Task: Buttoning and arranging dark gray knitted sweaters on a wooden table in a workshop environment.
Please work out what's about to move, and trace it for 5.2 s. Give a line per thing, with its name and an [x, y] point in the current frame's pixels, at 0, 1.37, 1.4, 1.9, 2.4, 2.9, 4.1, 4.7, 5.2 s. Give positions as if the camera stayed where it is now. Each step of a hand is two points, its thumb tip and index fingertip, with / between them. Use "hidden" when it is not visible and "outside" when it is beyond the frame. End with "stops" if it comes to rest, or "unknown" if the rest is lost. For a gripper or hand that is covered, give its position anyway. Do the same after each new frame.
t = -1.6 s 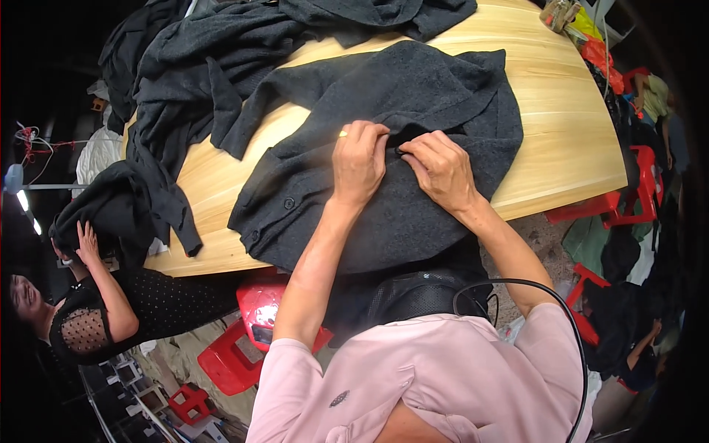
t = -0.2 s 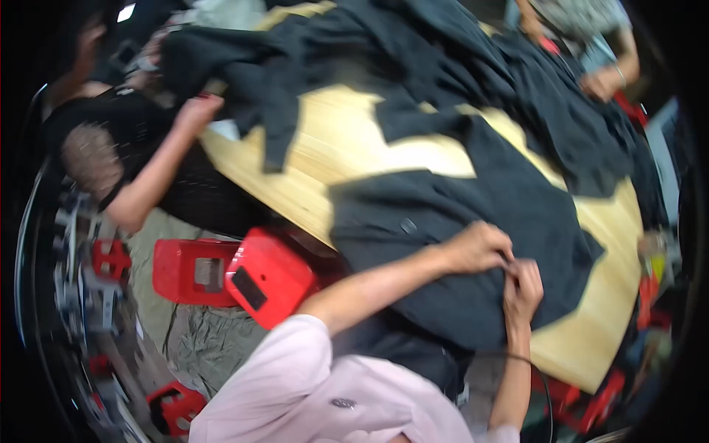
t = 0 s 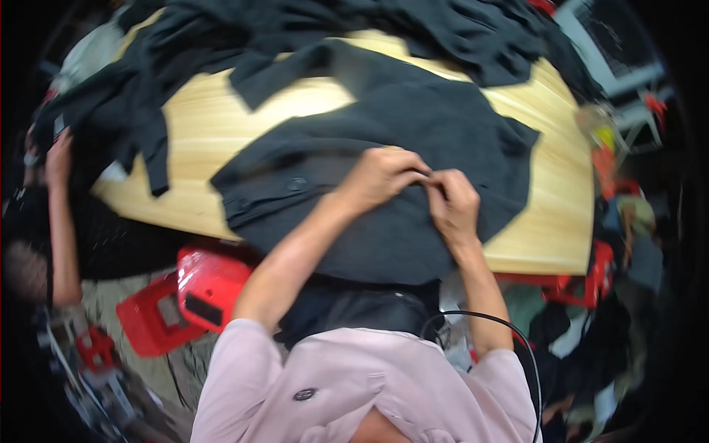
dark gray buttoned cardigan: [382, 177] [358, 182] [359, 180] [340, 184] [318, 190] [283, 188] [140, 140] [156, 119] [156, 119]
dark gray buttoned cardigan: hidden hidden hidden hidden outside outside outside outside [404, 132]
left hand: [420, 178]/[423, 168] [343, 226]/[330, 175] [341, 232]/[330, 181] [337, 228]/[331, 193] [315, 241]/[300, 194] [306, 231]/[291, 213] [224, 182]/[208, 154] [216, 185]/[206, 168] [345, 179]/[361, 170]
right hand: [432, 183]/[433, 180] [465, 167]/[491, 146] [450, 165]/[475, 140] [477, 181]/[477, 163] [468, 201]/[466, 179] [493, 187]/[481, 157] [250, 33]/[214, 3] outside [511, 231]/[509, 210]

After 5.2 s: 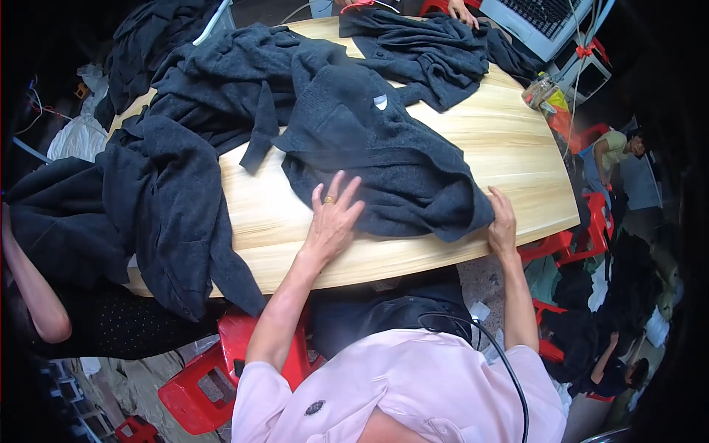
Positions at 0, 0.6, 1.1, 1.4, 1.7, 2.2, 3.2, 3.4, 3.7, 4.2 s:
dark gray buttoned cardigan: [382, 166] [464, 189] [491, 195] [488, 199] [475, 201] [461, 203] [433, 200] [423, 194] [424, 201] [439, 195]
left hand: [347, 219]/[357, 207] [419, 236]/[418, 212] [373, 160]/[382, 153] [418, 250]/[417, 222] [411, 238]/[420, 220] [334, 257]/[330, 245] [370, 183]/[379, 169] [314, 129]/[333, 108] [324, 208]/[327, 194] [357, 243]/[349, 235]
right hand: [496, 213]/[487, 197] [484, 243]/[490, 227] [475, 261]/[487, 244] [490, 257]/[499, 235] [483, 255]/[486, 226] [532, 220]/[538, 221] [517, 176]/[514, 164] [525, 156]/[523, 142] [460, 242]/[467, 220] [533, 205]/[533, 211]

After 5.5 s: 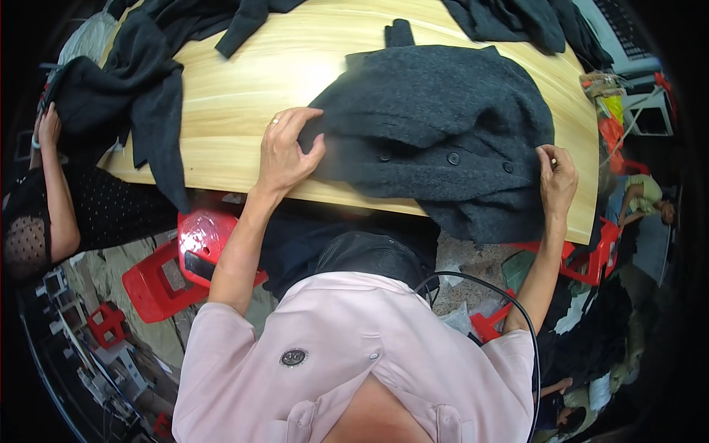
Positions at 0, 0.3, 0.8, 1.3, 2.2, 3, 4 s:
dark gray buttoned cardigan: [438, 133] [430, 129] [438, 133] [446, 130] [428, 134] [417, 131] [415, 140]
left hand: [316, 136]/[316, 114] [297, 131]/[298, 117] [293, 137]/[307, 117] [312, 120]/[323, 112] [313, 130]/[313, 120] [304, 148]/[306, 142] [298, 148]/[298, 141]
right hand: [542, 149]/[546, 144] [506, 153]/[514, 145] [585, 134]/[587, 128] [568, 162]/[569, 157] [337, 147]/[329, 133] [323, 157]/[307, 150] [325, 160]/[313, 151]

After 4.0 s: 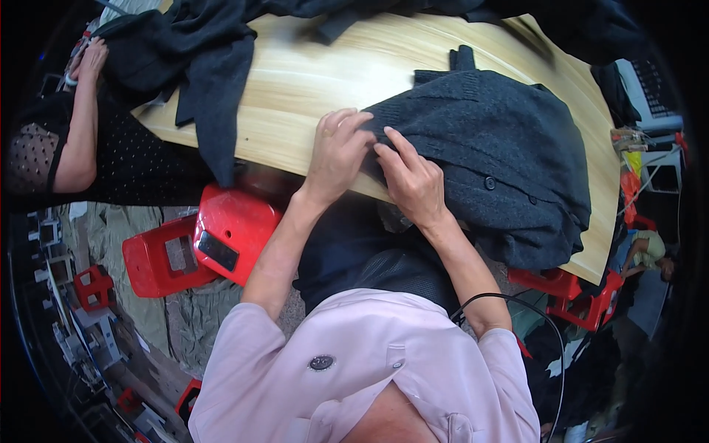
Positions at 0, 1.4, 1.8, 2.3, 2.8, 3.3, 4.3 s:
dark gray buttoned cardigan: [482, 161] [488, 157] [484, 157] [487, 157] [497, 156] [502, 158] [493, 158]
left hand: [366, 144]/[369, 137] [431, 166]/[435, 154] [430, 173]/[432, 159] [420, 157]/[427, 152] [416, 173]/[431, 159] [484, 172]/[491, 167] [479, 187]/[482, 177]
right hand: [392, 161]/[384, 150] [443, 171]/[441, 161] [441, 169]/[443, 171] [445, 170]/[445, 164] [485, 193]/[491, 179] [478, 193]/[480, 182] [488, 191]/[489, 189]

